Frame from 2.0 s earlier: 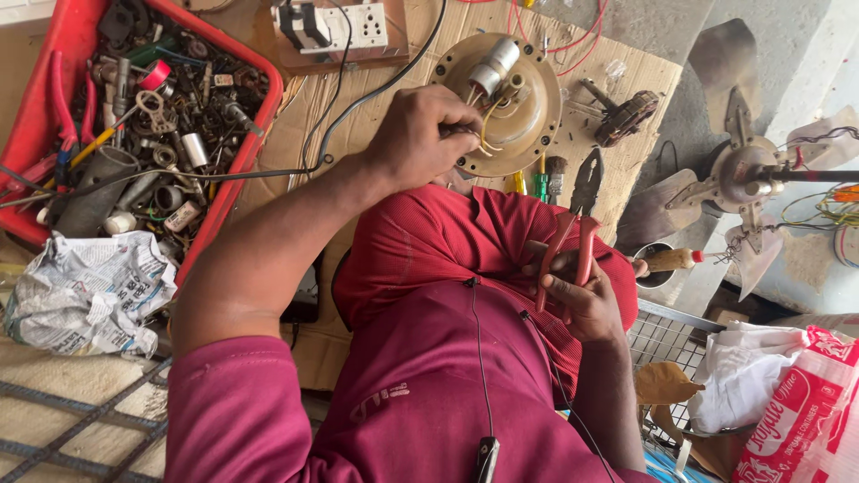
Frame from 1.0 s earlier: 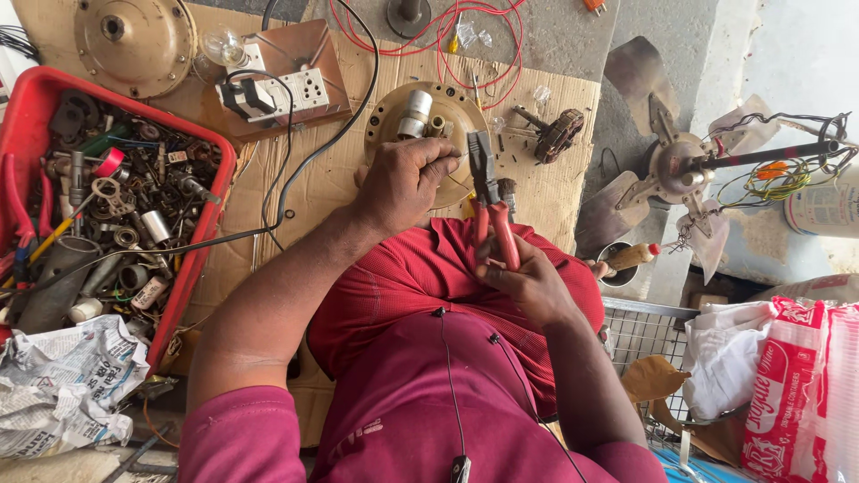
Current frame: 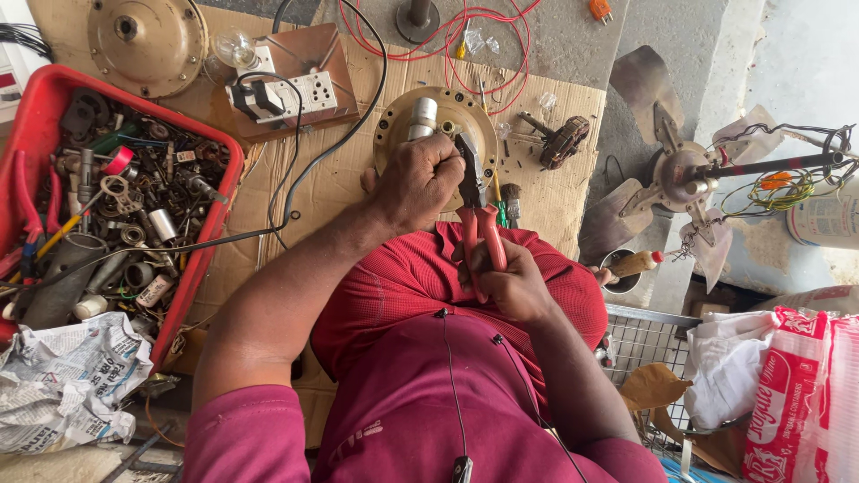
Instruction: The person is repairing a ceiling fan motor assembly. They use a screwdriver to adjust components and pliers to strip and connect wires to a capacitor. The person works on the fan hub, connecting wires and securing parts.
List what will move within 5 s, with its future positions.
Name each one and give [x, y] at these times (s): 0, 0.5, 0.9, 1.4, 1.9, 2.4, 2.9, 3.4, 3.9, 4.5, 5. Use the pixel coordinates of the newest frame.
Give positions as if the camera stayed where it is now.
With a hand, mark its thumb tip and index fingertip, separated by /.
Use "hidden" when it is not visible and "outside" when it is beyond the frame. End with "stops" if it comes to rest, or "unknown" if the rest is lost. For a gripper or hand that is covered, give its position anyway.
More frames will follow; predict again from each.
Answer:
red-handled combination pliers: [476, 208] [508, 208] [512, 219] [511, 234] [522, 232] [508, 198] [502, 202] [477, 215] [530, 200] [513, 206] [464, 243]
left hand: [456, 159]/[450, 174] [450, 157]/[456, 174] [454, 166]/[458, 149] [396, 206]/[417, 191] [405, 187]/[417, 174] [464, 163]/[467, 150] [475, 164]/[474, 162] [453, 165]/[448, 182] [450, 167]/[459, 181] [448, 170]/[459, 166] [412, 157]/[419, 146]
right hand: [481, 285]/[472, 265] [501, 280]/[489, 244] [510, 284]/[500, 252] [511, 300]/[504, 274] [505, 301]/[505, 283] [493, 280]/[488, 252] [498, 285]/[485, 247] [489, 300]/[475, 275] [519, 280]/[506, 236] [503, 260]/[501, 242] [489, 202]/[491, 194]

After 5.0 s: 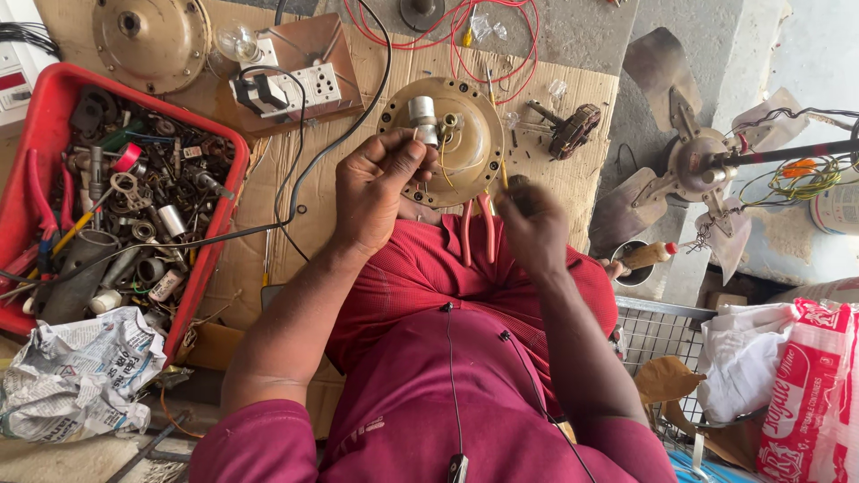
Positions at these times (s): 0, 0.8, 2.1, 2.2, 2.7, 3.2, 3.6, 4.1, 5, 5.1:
left hand: [417, 148]/[424, 138] [436, 160]/[441, 144] [460, 187]/[465, 180] [462, 186]/[465, 179] [467, 184]/[467, 179] [467, 177]/[467, 168] [453, 181]/[449, 183] [460, 181]/[456, 180] [460, 179]/[444, 182] [461, 179]/[446, 180]
right hand: [497, 194]/[500, 185] [455, 208]/[452, 173] [477, 194]/[479, 187] [476, 193]/[479, 185] [481, 184]/[496, 179] [475, 184]/[497, 180] [489, 189]/[486, 182] [468, 199]/[475, 189] [493, 194]/[485, 186] [483, 195]/[489, 178]

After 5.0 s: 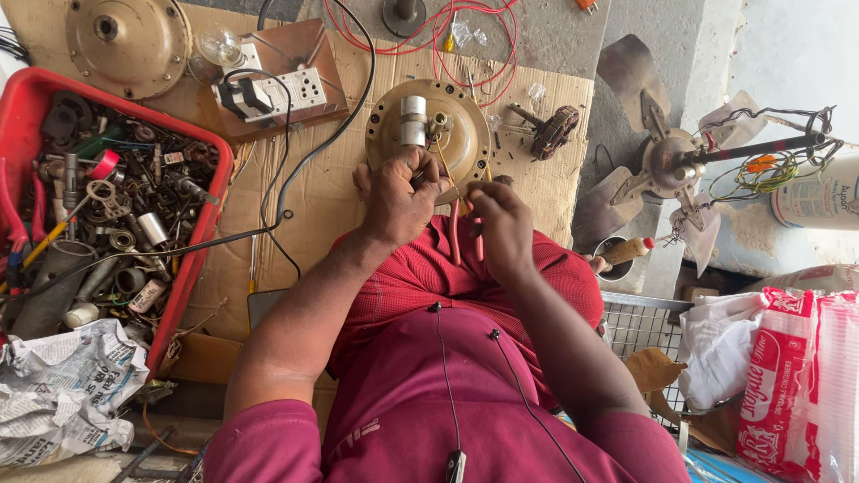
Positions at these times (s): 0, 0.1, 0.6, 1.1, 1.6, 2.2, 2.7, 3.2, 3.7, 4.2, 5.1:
left hand: [446, 181]/[431, 184] [447, 181]/[433, 182] [446, 179]/[434, 183] [447, 181]/[440, 181] [438, 194]/[453, 166] [437, 180]/[443, 170] [437, 181]/[443, 170] [439, 180]/[445, 170] [452, 182]/[455, 173] stops
right hand: [478, 195]/[471, 188] [470, 196]/[474, 179] [459, 190]/[465, 193] [470, 200]/[470, 177] [455, 189]/[456, 190] [460, 176]/[452, 182] [456, 177]/[445, 192] [457, 179]/[448, 191] [470, 179]/[467, 176] [466, 163]/[472, 176] [472, 184]/[472, 175]

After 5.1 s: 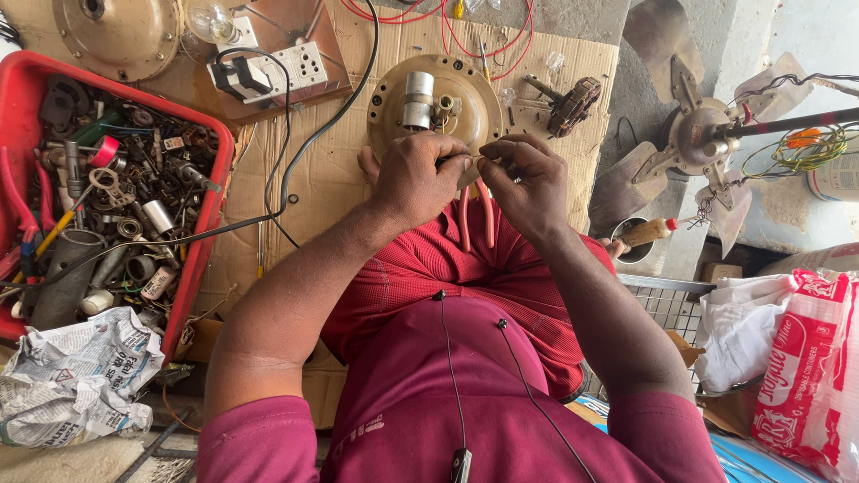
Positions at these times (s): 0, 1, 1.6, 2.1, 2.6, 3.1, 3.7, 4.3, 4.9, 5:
left hand: [469, 160]/[465, 159] [457, 147]/[457, 143] [460, 149]/[463, 143] [414, 165]/[409, 155] [410, 162]/[403, 146] [447, 171]/[446, 159] [449, 180]/[449, 170] [453, 181]/[456, 169] [441, 190]/[445, 185] [445, 189]/[448, 184]
right hand: [485, 163]/[485, 153] [497, 144]/[484, 142] [486, 139]/[473, 145] [479, 168]/[465, 164] [438, 167]/[433, 166] [461, 186]/[463, 176] [461, 187]/[465, 176] [466, 183]/[466, 177] [454, 179]/[466, 171] [468, 186]/[473, 180]

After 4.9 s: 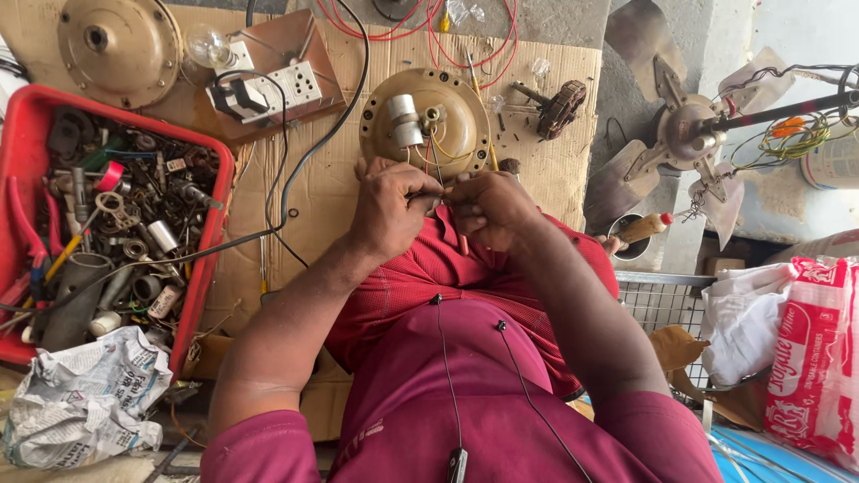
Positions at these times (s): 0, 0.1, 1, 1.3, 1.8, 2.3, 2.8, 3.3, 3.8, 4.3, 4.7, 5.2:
left hand: [436, 198]/[440, 193] [439, 197]/[442, 192] [444, 198]/[445, 190] [445, 197]/[444, 193] [452, 198]/[451, 188] [449, 197]/[450, 186] [447, 191]/[452, 183] [453, 194]/[453, 182] stops
right hand: [448, 187]/[460, 179] [463, 193]/[467, 187] [457, 192]/[454, 194] [478, 189]/[464, 192] [463, 201]/[467, 191] [486, 199]/[485, 180] [467, 186]/[464, 185] [469, 199]/[474, 183] [470, 187]/[468, 188] [469, 196]/[472, 186] [473, 203]/[468, 198] [469, 197]/[473, 189]

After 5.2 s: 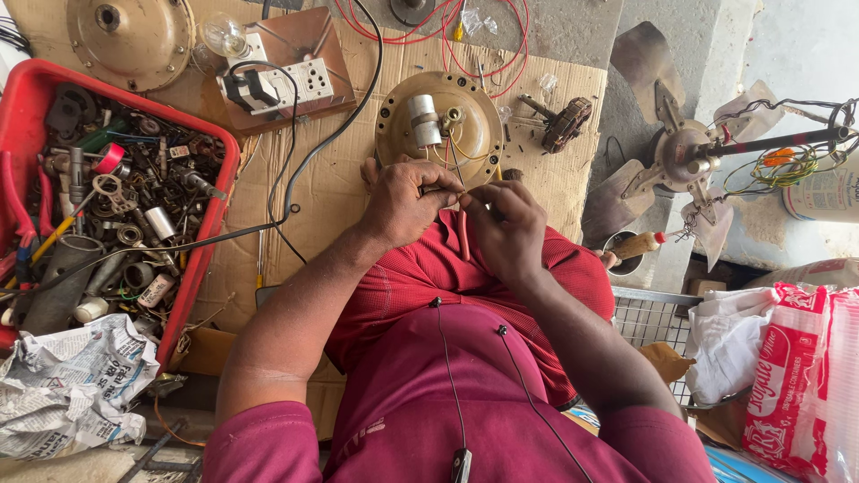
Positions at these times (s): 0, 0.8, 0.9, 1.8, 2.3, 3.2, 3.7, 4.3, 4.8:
small yellow-handled screwdriver: hidden hidden hidden hidden hidden [528, 155] [489, 173] [486, 168] [504, 149]
left hand: [459, 197]/[460, 189] [456, 195]/[458, 188] [452, 195]/[456, 189] [447, 193]/[460, 173] [430, 204]/[445, 197] [392, 182]/[389, 175] [419, 186]/[422, 177] [408, 186]/[413, 173] [478, 138]/[479, 141]
right hand: [471, 204]/[476, 197] [471, 203]/[473, 195] [470, 194]/[471, 194] [465, 182]/[470, 184] [487, 181]/[490, 170] [508, 175]/[512, 166] [451, 175]/[450, 179] [457, 190]/[453, 187] [480, 163]/[479, 157]

